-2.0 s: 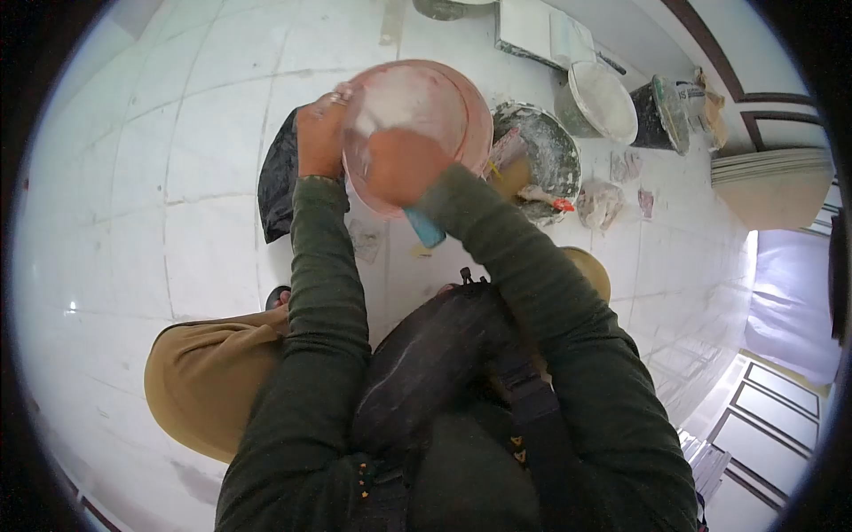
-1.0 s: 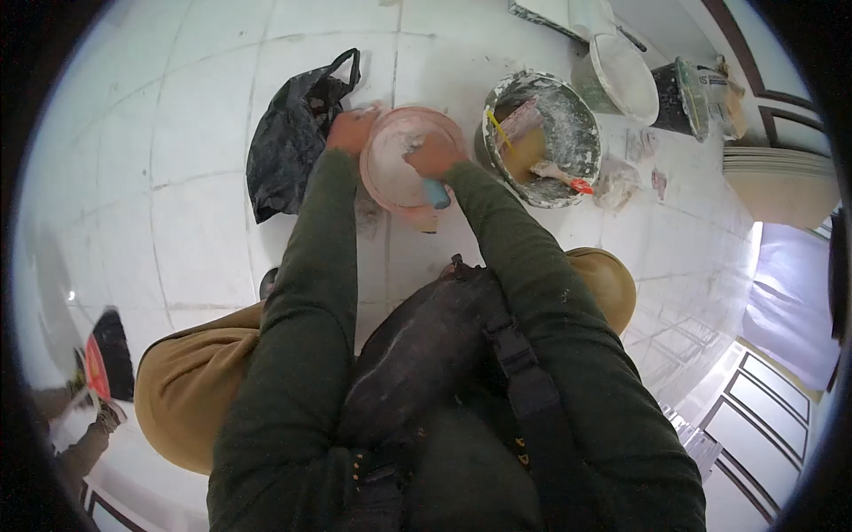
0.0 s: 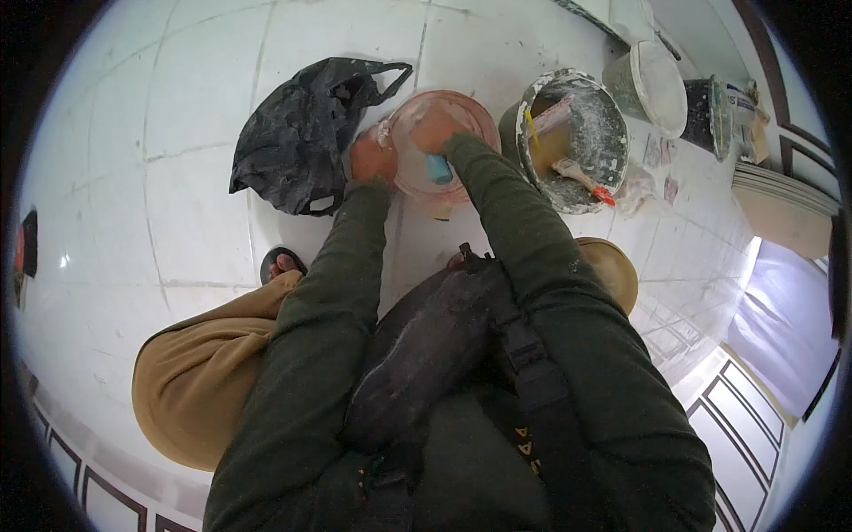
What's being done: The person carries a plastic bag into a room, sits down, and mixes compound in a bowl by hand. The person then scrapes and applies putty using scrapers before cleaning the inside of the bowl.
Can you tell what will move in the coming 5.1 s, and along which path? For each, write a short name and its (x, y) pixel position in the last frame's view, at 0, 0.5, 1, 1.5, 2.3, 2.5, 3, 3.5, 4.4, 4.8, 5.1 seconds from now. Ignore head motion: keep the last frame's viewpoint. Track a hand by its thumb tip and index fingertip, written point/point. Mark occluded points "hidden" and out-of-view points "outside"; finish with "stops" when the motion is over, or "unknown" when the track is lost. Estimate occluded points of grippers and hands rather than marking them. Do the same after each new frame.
pink plastic bowl: (443, 146) (449, 147) (450, 168) (447, 150) (450, 153) (451, 153) (453, 162) (448, 163) (456, 161) stops
blue-handled putty knife: (434, 160) (432, 160) (439, 209) (450, 145) (438, 161) (441, 189) (445, 197) (467, 151) (467, 141) (409, 134) (407, 135)
left hand: (388, 128)/(380, 127) (393, 125)/(387, 129) (403, 130)/(396, 127) (393, 136)/(381, 120) (392, 139)/(391, 126) (393, 136)/(392, 126) (392, 133)/(389, 122) (398, 136)/(391, 125) (371, 163)/(350, 150) (378, 212)/(339, 190) (380, 214)/(346, 192)
right hand: (418, 141)/(422, 135) (412, 134)/(415, 132) (411, 193)/(421, 191) (430, 112)/(435, 112) (419, 136)/(425, 133) (418, 160)/(423, 160) (417, 175)/(423, 172) (446, 131)/(453, 129) (447, 116)/(442, 128) (390, 105)/(387, 128) (391, 113)/(380, 129)

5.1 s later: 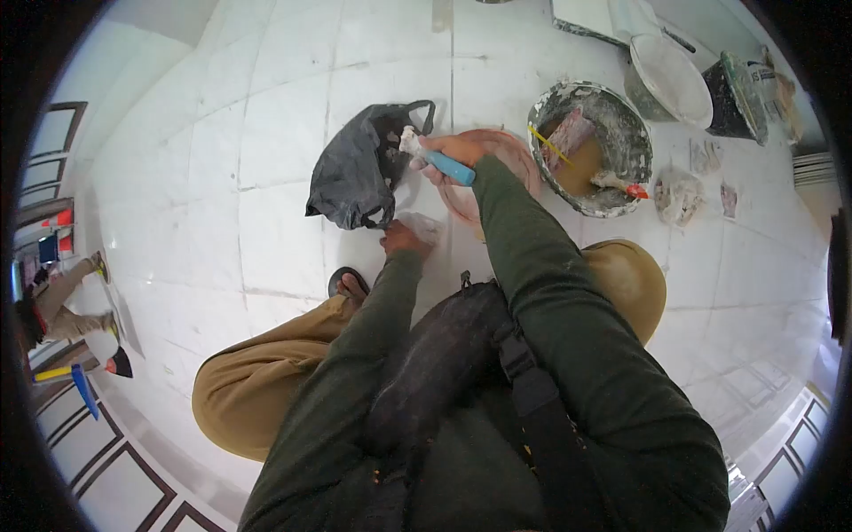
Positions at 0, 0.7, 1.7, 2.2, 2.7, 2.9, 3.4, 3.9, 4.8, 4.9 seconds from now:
blue-handled putty knife: (437, 158) (412, 161) (423, 156) (446, 115) (507, 148) (513, 158) (498, 188) (473, 188) (483, 207) (493, 187)
flat rectangular metal scraper: (418, 229) (351, 165) (357, 156) (386, 183) (410, 211) (396, 210) stops
left hand: (433, 239)/(404, 221) (346, 170)/(337, 160) (350, 158)/(342, 148) (370, 181)/(375, 168) (413, 187)/(402, 178) (441, 181)/(432, 173) (430, 170)/(425, 164) (429, 175)/(428, 168) stops
right hand: (420, 141)/(415, 156) (397, 148)/(394, 155) (406, 143)/(402, 147) (428, 98)/(423, 102) (479, 126)/(489, 132) (484, 136)/(497, 145) (483, 163)/(492, 162) (460, 161)/(465, 163) (452, 188)/(462, 181) (461, 169)/(473, 166)

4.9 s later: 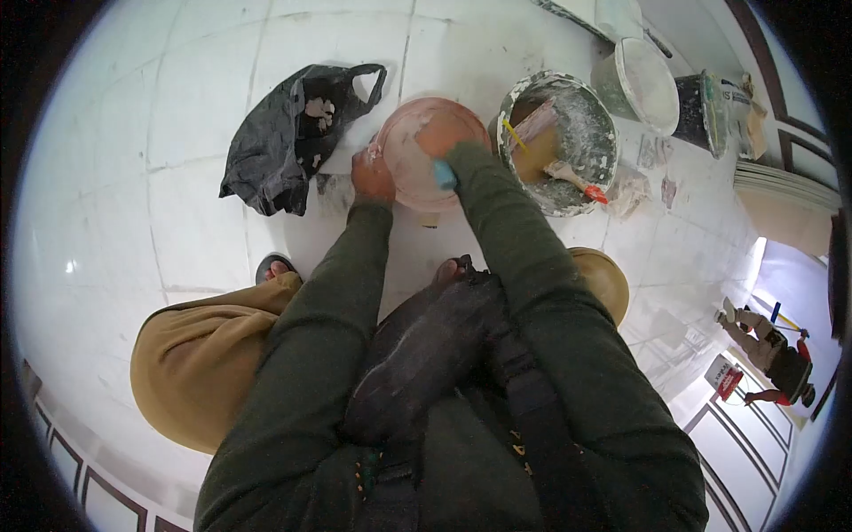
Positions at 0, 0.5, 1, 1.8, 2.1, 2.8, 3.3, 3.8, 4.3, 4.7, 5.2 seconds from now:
blue-handled putty knife: (441, 168) (445, 166) (453, 159) (438, 197) (450, 195) (450, 193) (451, 192) (463, 178) (468, 178) (470, 194) (468, 182)
right hand: (407, 146)/(419, 142) (423, 140)/(429, 139) (432, 134)/(440, 130) (412, 166)/(417, 167) (426, 160)/(431, 157) (426, 161)/(431, 159) (421, 152)/(429, 151) (443, 148)/(446, 147) (450, 158)/(455, 156) (456, 168)/(459, 165) (454, 160)/(456, 159)

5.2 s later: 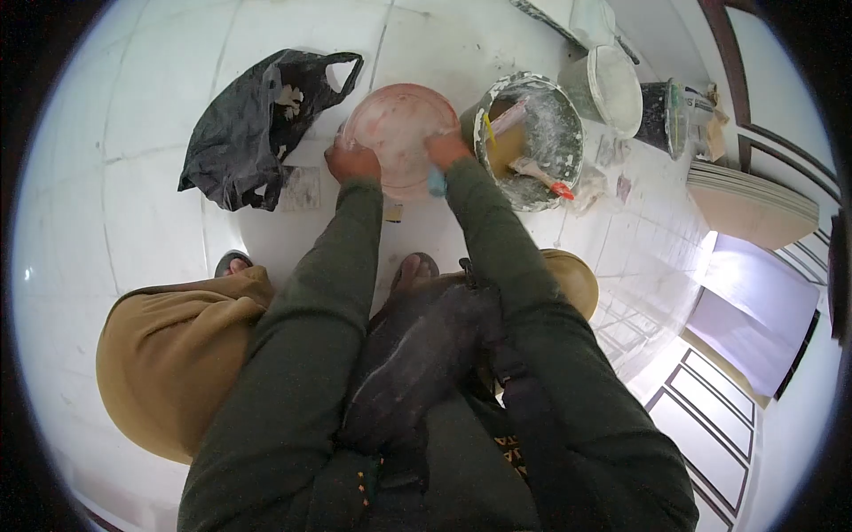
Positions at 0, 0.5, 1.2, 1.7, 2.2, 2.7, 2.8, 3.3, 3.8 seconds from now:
blue-handled putty knife: (435, 176) (412, 171) (388, 174) (396, 152) (392, 168) (411, 143) (414, 141) (397, 134) (350, 126)
flat rectangular metal scraper: (300, 189) (300, 189) (300, 189) (300, 189) (300, 189) (295, 171) (299, 183) (295, 185) (306, 154)
left hand: (356, 143)/(348, 129) (354, 145)/(346, 134) (358, 136)/(353, 128) (349, 124)/(346, 122) (347, 127)/(345, 121) (314, 159)/(288, 153) (304, 180)/(268, 174) (318, 195)/(290, 176) (296, 151)/(293, 135)
right hand: (422, 154)/(424, 152) (404, 151)/(410, 148) (372, 157)/(374, 151) (400, 121)/(395, 130) (377, 130)/(378, 124) (407, 121)/(402, 115) (412, 116)/(403, 114) (392, 107)/(379, 118) (348, 104)/(336, 107)

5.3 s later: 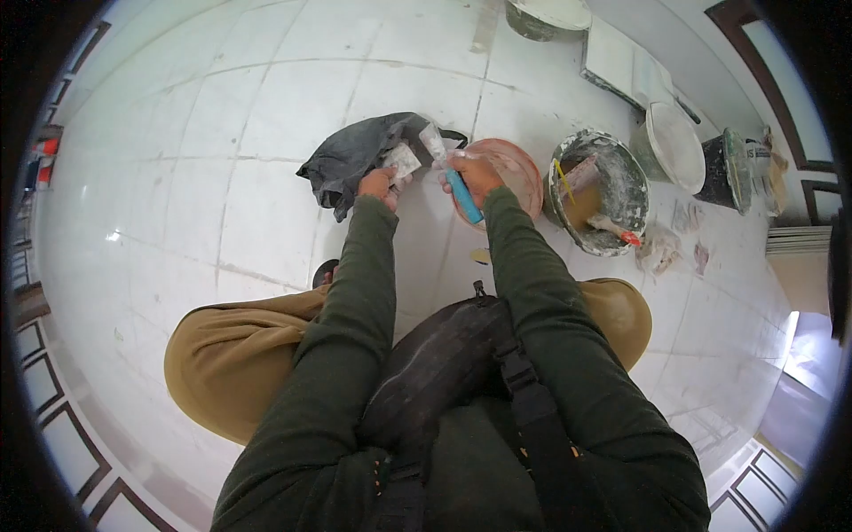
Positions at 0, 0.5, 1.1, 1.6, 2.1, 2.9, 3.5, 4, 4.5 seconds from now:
blue-handled putty knife: (451, 174) (430, 173) (426, 152) (431, 199) (400, 205) (403, 215) (401, 220) stops
flat rectangular metal scraper: (401, 164) (401, 172) (399, 193) (413, 171) (449, 136) (412, 174) (402, 202) (400, 195) (397, 187)
left hand: (392, 164)/(395, 163) (393, 172)/(392, 167) (396, 196)/(396, 191) (406, 171)/(416, 166) (403, 202)/(399, 194) (408, 218)/(407, 208) (397, 216)/(403, 207) (398, 216)/(404, 213) (397, 221)/(403, 222)
right hand: (447, 157)/(440, 161) (438, 179)/(444, 171) (427, 164)/(429, 153) (427, 191)/(423, 172) (458, 142)/(459, 137) (415, 183)/(411, 169) (411, 219)/(400, 201) (406, 212)/(396, 194) (405, 211)/(396, 195)

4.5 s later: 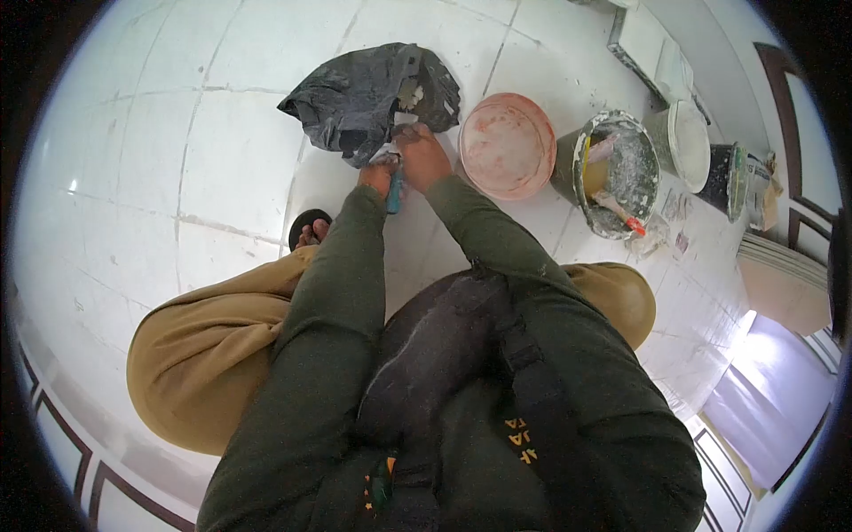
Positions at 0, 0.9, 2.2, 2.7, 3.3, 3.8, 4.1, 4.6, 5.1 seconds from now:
flat rectangular metal scraper: (403, 132) (422, 91) (404, 146) (404, 136) (406, 134) (404, 130) (400, 129) (405, 142) (399, 152)
right hand: (407, 159)/(398, 140) (434, 101)/(429, 95) (408, 158)/(410, 149) (412, 147)/(409, 134) (414, 151)/(412, 144) (408, 151)/(406, 140) (410, 151)/(411, 146) (413, 160)/(409, 151) (410, 164)/(405, 153)

